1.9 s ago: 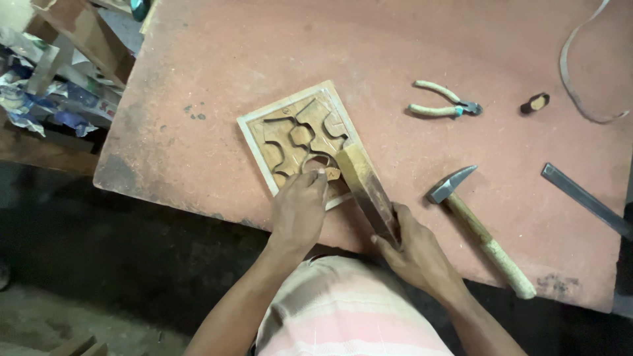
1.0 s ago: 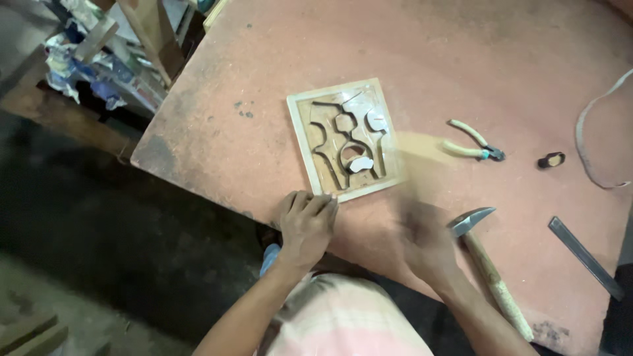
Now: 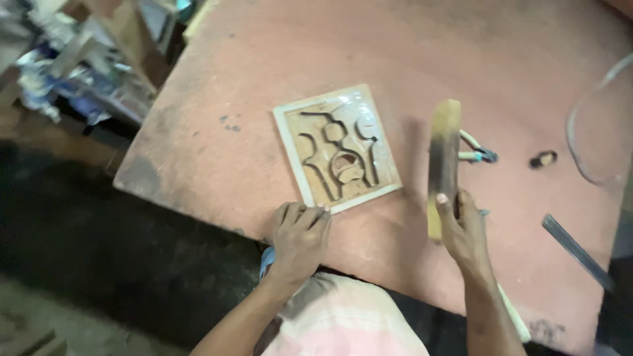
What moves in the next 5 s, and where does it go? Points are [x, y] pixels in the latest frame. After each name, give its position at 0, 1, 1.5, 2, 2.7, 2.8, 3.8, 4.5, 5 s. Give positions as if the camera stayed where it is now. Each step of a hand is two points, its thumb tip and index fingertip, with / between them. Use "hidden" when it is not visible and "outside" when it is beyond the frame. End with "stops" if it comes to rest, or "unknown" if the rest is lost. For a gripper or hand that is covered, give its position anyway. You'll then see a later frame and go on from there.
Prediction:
square wooden die board with steel blades: [337, 150] [339, 147] [340, 144] [339, 148] [335, 151] [333, 156] [335, 165] stops
long wooden block with dark middle: [444, 168] [436, 137] stops
hammer with wooden handle: [500, 292] [419, 237] [399, 218] [397, 237] [473, 269] stops
small dark metal ring blade: [543, 159] [543, 159] [543, 159] [543, 159] [543, 159] [543, 159] [364, 276] [343, 236] [353, 237]
small pale wooden insert: hidden hidden hidden hidden hidden hidden hidden [379, 239] [392, 221]
small brown wooden insert: [547, 158] [547, 158] [547, 158] [547, 158] [547, 158] [547, 158] hidden [378, 245] [380, 241]
left hand: [327, 216]/[328, 212] [339, 212]/[341, 190] [341, 213]/[343, 189] [339, 214]/[341, 191] [332, 226]/[337, 202] [330, 229]/[335, 206] [364, 292]/[365, 272] [345, 247]/[340, 240] [351, 245]/[345, 235]
right hand: [441, 199]/[443, 194] [404, 253]/[404, 248] [398, 243]/[396, 252] [403, 267]/[407, 269] [525, 184]/[549, 180] [536, 163]/[570, 161] [376, 293]/[381, 265] [381, 250]/[378, 233] [364, 247]/[366, 220]

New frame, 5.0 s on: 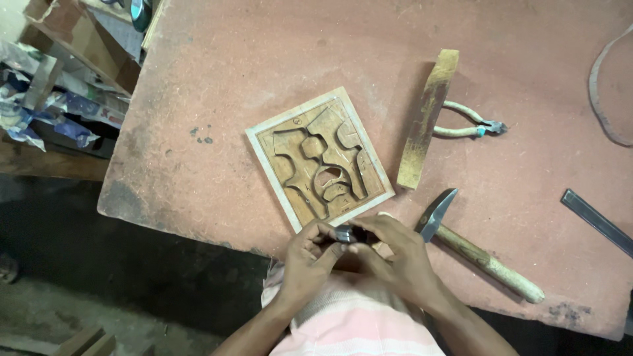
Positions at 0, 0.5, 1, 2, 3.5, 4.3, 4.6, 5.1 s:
long wooden block with dark middle: [427, 119] [427, 119] [427, 119] [426, 196] [448, 148] stops
small dark metal ring blade: [348, 234] [323, 179] [325, 174] [335, 173] [326, 167] stops
small pale wooden insert: [386, 216] [387, 220] [388, 224] [388, 224] [388, 224] [328, 173] [326, 177] [333, 174]
left hand: [345, 244]/[338, 235] [299, 196]/[308, 179] [309, 196]/[319, 183] [312, 192]/[319, 178] [346, 236]/[326, 182] [336, 233]/[305, 191] [339, 202]/[305, 162] [328, 190]/[321, 163]
right hand: [355, 248]/[356, 219] [346, 181]/[325, 167] [338, 179]/[321, 163] [411, 235]/[415, 219] [449, 193]/[464, 168] [348, 182]/[332, 166] [346, 195]/[329, 169] [354, 179]/[358, 151]

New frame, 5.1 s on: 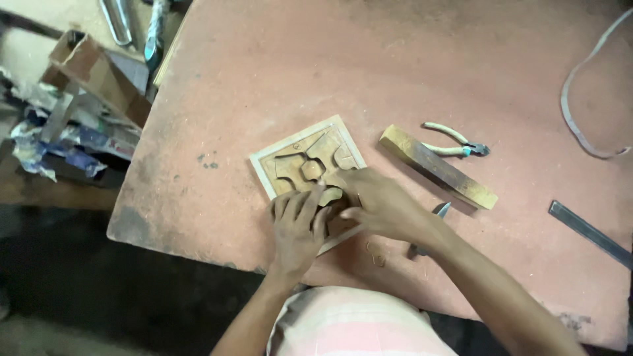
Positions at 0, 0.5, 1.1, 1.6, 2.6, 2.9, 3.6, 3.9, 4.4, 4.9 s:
long wooden block with dark middle: [438, 167] [455, 169] [358, 197] [376, 199] [518, 250] [513, 238] [514, 241] [495, 231] [352, 177] [371, 169]
small pale wooden insert: [330, 195] [324, 182] [324, 182] [324, 182] hidden hidden hidden hidden hidden hidden
small brown wooden insert: [376, 254] [376, 254] [376, 254] [376, 254] [325, 182] [327, 184] [327, 184] [321, 186] [306, 197] [287, 210]
left hand: [327, 210]/[319, 185] [317, 204]/[313, 185] [307, 253]/[308, 240] [308, 251]/[308, 242] [322, 192]/[320, 178] [322, 195]/[316, 180] [323, 194]/[314, 180] [321, 202]/[309, 178] [271, 265]/[263, 245] [242, 275]/[235, 259]
right hand: [351, 198]/[354, 173] [461, 207]/[467, 199] [365, 231]/[385, 215] [379, 238]/[402, 224] [474, 233]/[489, 232] [470, 226]/[480, 226] [471, 228]/[482, 227] [480, 224]/[491, 219] [344, 180]/[355, 168] [356, 174]/[363, 157]

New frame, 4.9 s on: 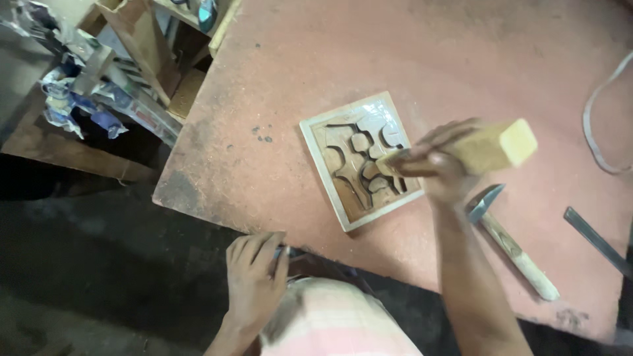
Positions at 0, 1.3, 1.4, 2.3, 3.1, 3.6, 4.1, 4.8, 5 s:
square wooden die board with steel blades: [365, 161] [366, 161] [365, 161] [353, 180] [350, 178] [349, 179] [358, 183] [382, 203] [380, 202]
long wooden block with dark middle: [460, 155] [467, 123] stops
hammer with wooden handle: [513, 249] [499, 245] [499, 241] [457, 251] [413, 230] [514, 254] [535, 258] stops
pliers with cream handles: [493, 145] [493, 145] [493, 145] [493, 145] [493, 145] [493, 145] [476, 149] [455, 220] [450, 225]
left hand: [285, 253]/[281, 236] [350, 236]/[360, 195] [347, 241]/[360, 196] [334, 252]/[292, 238] [349, 248]/[316, 229] [346, 246]/[328, 231] [312, 194]/[286, 159] [372, 202]/[372, 170] [376, 200]/[373, 170]
right hand: [436, 160]/[446, 144] [497, 258]/[519, 255] [500, 258]/[500, 264] [443, 275]/[437, 278] [416, 260]/[415, 264] [511, 269]/[523, 257] [476, 161]/[470, 137] [508, 220]/[479, 205] [506, 237]/[476, 213]

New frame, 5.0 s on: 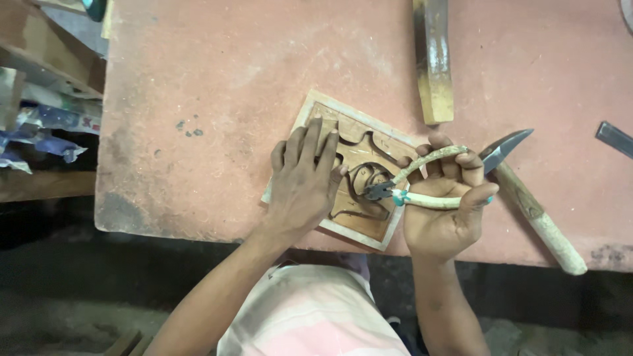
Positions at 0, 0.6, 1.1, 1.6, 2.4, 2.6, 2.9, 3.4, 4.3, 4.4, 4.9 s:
square wooden die board with steel blades: [345, 169] [346, 170] [349, 172] [351, 172] [353, 170] [351, 169] [351, 170] [355, 171] [356, 172] [353, 170] [357, 144]
pliers with cream handles: [425, 184] [417, 198] [420, 195] [515, 215] [421, 187] [418, 195] [413, 206] [414, 211] [486, 201] [511, 206] [482, 188]
left hand: [342, 168]/[332, 132] [337, 170]/[326, 133] [341, 166]/[332, 131] [317, 229]/[290, 186] [344, 175]/[327, 135] [359, 155]/[350, 110] [356, 161]/[348, 116] [347, 159]/[329, 106] [322, 175]/[311, 139] [316, 212]/[296, 183] [333, 149]/[292, 127]
right hand: [496, 187]/[457, 162] [440, 185]/[454, 185] [452, 176]/[461, 180] [599, 224]/[573, 198] [483, 197]/[460, 167] [451, 187]/[453, 169] [425, 197]/[448, 207] [424, 200]/[445, 210] [566, 202]/[572, 165] [592, 210]/[587, 189] [496, 172]/[500, 163]

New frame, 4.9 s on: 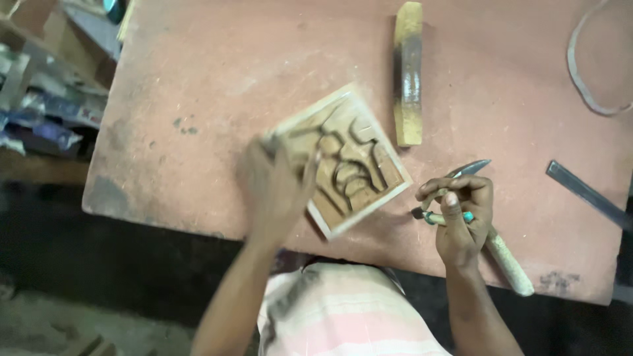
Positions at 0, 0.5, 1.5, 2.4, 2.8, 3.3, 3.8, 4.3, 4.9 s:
square wooden die board with steel blades: [336, 160] [351, 140] [339, 149] [346, 156] [346, 153] stops
pliers with cream handles: [439, 208] [451, 184] [387, 169] [398, 171] [393, 166] [382, 170] [378, 170] [377, 169] [386, 121]
left hand: [314, 162]/[279, 139] [354, 207]/[354, 172] [336, 196]/[341, 165] [348, 192]/[350, 158] [349, 194]/[347, 163] [354, 194]/[348, 173] [357, 198]/[348, 179] [354, 196]/[347, 177] [338, 192]/[301, 145]
right hand: [450, 195]/[455, 187] [514, 172]/[494, 176] [409, 148]/[394, 150] [429, 142]/[420, 145] [450, 165]/[421, 162] [430, 182]/[406, 173] [423, 175]/[401, 169] [418, 175]/[398, 161] [358, 132]/[361, 139]

